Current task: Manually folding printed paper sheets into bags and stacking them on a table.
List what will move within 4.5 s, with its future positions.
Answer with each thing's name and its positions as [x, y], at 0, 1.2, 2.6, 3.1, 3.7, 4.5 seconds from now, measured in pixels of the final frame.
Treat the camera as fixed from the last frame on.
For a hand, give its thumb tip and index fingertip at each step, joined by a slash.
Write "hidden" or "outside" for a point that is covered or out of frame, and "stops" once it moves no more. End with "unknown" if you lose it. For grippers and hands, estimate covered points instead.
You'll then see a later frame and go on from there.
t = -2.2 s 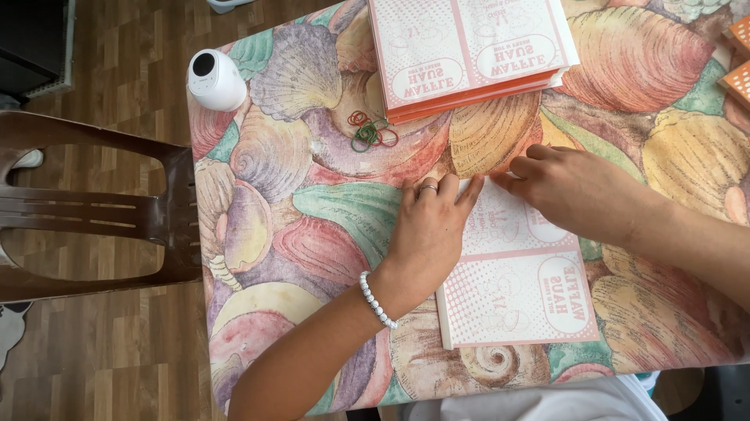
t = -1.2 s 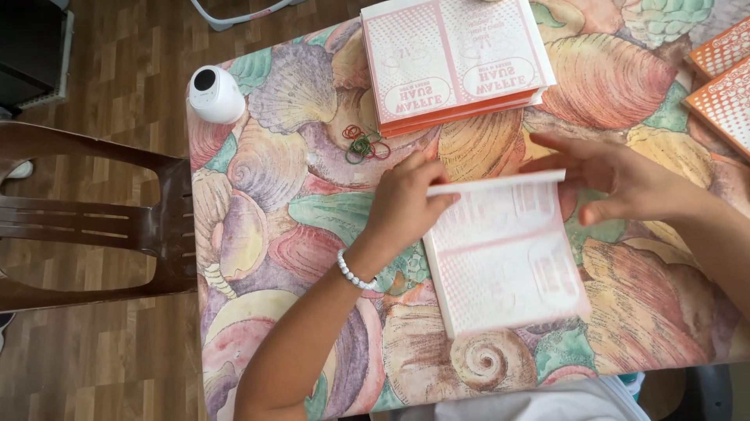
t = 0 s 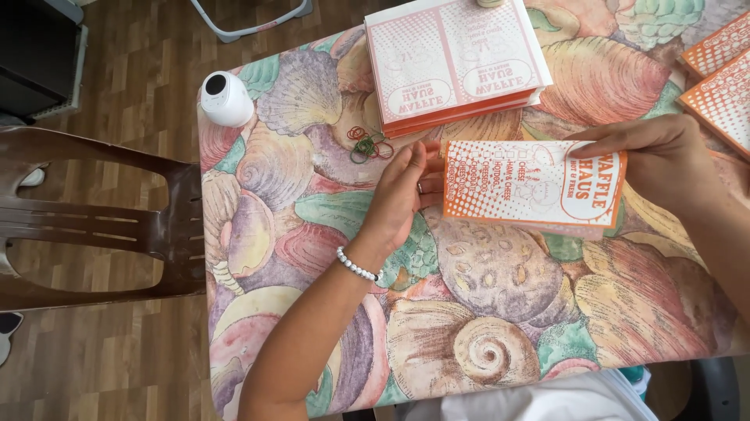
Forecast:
Waffle Haus printed paper sheet: [531, 185] [523, 164] [464, 222] [467, 208] [471, 194] [483, 209]
left hand: [421, 146]/[440, 148] [461, 184]/[459, 165] [429, 193]/[440, 190] [421, 181]/[419, 175] [421, 172]/[423, 153] [423, 179]/[424, 165]
right hand: [590, 155]/[578, 154] [516, 162]/[526, 94] [501, 252]/[509, 235] [525, 197]/[525, 110] [529, 155]/[538, 145] [532, 159]/[545, 141]

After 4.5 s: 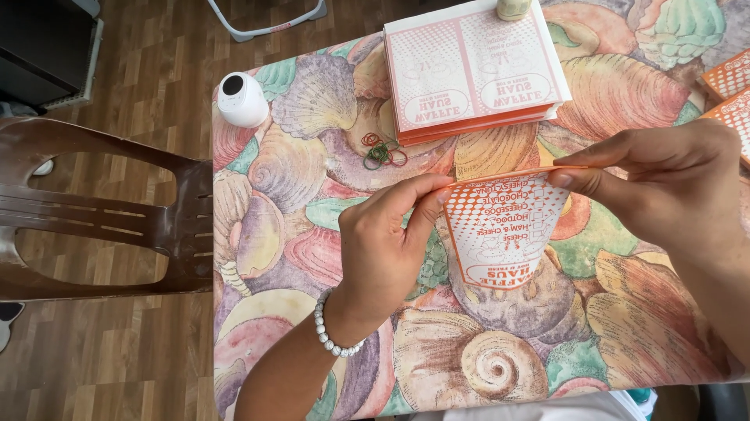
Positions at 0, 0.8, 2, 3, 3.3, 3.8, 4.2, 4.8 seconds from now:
Waffle Haus printed paper sheet: [502, 227] [507, 221] [530, 191] [536, 193] [529, 192] [527, 189] stops
left hand: [443, 195]/[444, 181] [447, 183]/[449, 175] [478, 223]/[471, 210] [480, 231]/[482, 180] [480, 232]/[481, 180] [480, 232]/[481, 178] [480, 232]/[481, 177] [480, 230]/[504, 194]
right hand: [552, 179]/[566, 162] [499, 155]/[512, 103] [506, 242]/[503, 237] [515, 248]/[506, 237] [562, 244]/[535, 233] [555, 233]/[547, 204] [528, 180]/[519, 160] [560, 239]/[545, 226]

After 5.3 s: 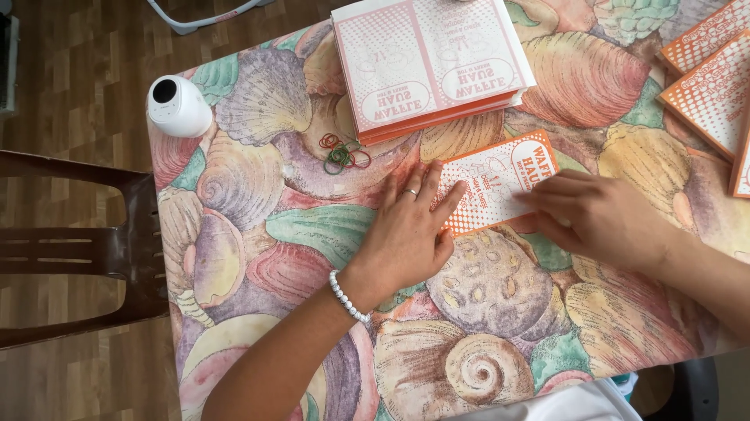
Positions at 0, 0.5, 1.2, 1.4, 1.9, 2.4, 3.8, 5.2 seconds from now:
Waffle Haus printed paper sheet: [492, 182] [493, 187] [528, 198] [660, 124] [740, 98] hidden hidden hidden
Waffle Haus printed paper sheet: [427, 56] [427, 56] [427, 56] [427, 56] [427, 56] [424, 44] [414, 102] [446, 105]
left hand: [451, 231]/[463, 181] [440, 225]/[434, 182] [488, 165]/[476, 165] [406, 131]/[412, 127] [389, 119]/[385, 112] [380, 106]/[375, 109] [346, 107]/[341, 92] [358, 137]/[365, 149]
right hand: [522, 225]/[517, 202] [559, 150]/[541, 139] [515, 164]/[522, 166] [737, 166]/[709, 131] [515, 108]/[514, 55] [415, 109]/[412, 101] [435, 28]/[426, 4] [511, 112]/[514, 85]

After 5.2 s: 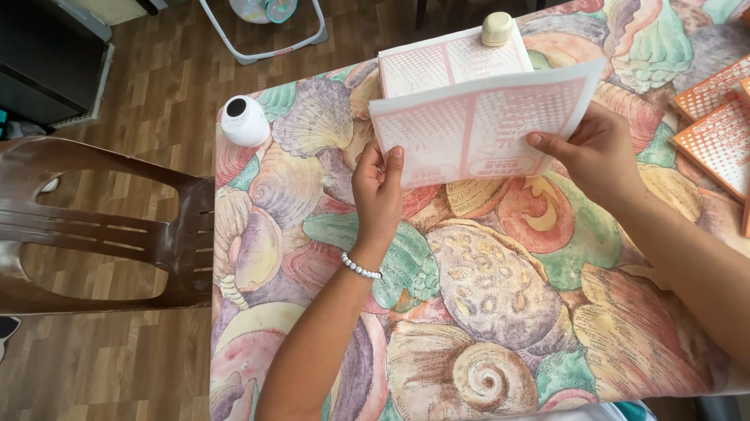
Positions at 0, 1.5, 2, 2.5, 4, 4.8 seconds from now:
Waffle Haus printed paper sheet: [475, 131] [472, 134] [473, 135] [474, 135] [503, 256] [504, 254]
left hand: [398, 149]/[402, 160] [395, 157]/[400, 151] [394, 158]/[402, 165] [396, 159]/[403, 164] [425, 211]/[427, 199] [424, 213]/[428, 211]
right hand: [532, 139]/[536, 117] [528, 142]/[529, 124] [532, 144]/[529, 134] [526, 150]/[527, 132] [470, 199]/[470, 200] [475, 202]/[475, 202]

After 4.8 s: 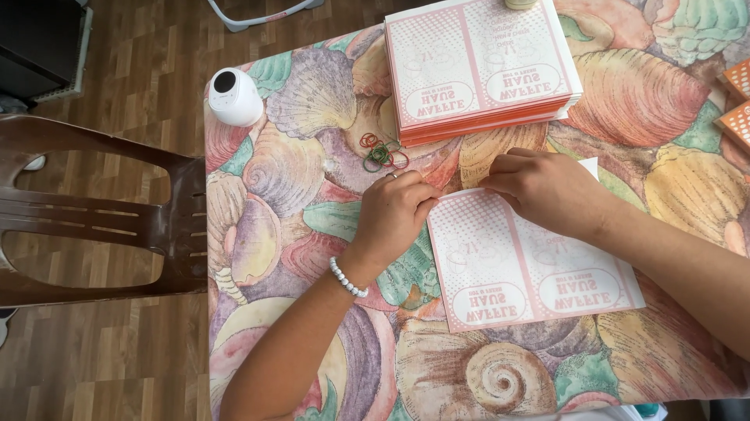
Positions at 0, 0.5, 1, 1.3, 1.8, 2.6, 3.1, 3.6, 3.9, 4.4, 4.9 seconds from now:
left hand: [434, 201]/[438, 200] [438, 205]/[442, 203] [443, 204]/[426, 224] [438, 207]/[431, 217] [422, 215]/[420, 214] [452, 225]/[463, 198] [451, 225]/[469, 200] [466, 223]/[478, 196] [468, 224]/[496, 190] [485, 218]/[493, 209] [489, 214]/[524, 182]
right hand: [492, 190]/[491, 189] [509, 203]/[477, 191] [499, 207]/[477, 197] [496, 208]/[477, 202] [491, 210]/[476, 205] [515, 204]/[498, 194] [553, 194]/[538, 192] [581, 192]/[570, 191] [587, 194]/[556, 182] [584, 192]/[545, 181] [584, 193]/[554, 187]

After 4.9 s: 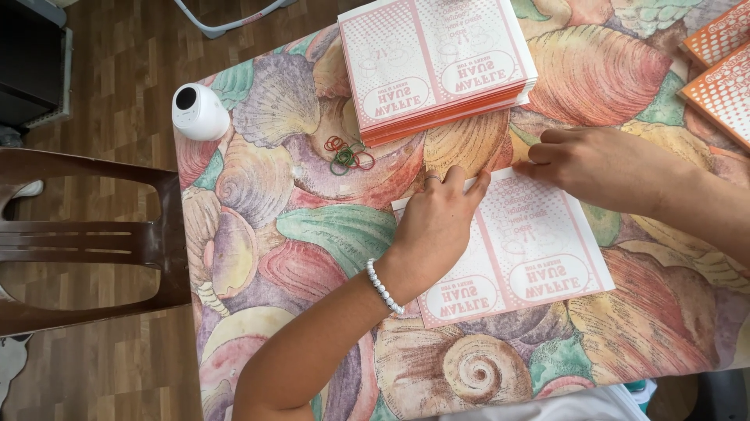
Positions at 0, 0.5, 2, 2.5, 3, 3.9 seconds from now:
Waffle Haus printed paper sheet: [492, 241] [491, 239] [493, 239] [538, 208] [492, 180] [487, 258]
left hand: [454, 205]/[486, 170] [458, 205]/[492, 170] [508, 206]/[497, 159] [488, 192]/[489, 170] [423, 194]/[426, 190] [373, 225]/[376, 214]
right hand: [548, 175]/[519, 172] [551, 176]/[527, 172] [569, 167]/[542, 165] [683, 53]/[650, 25] unknown

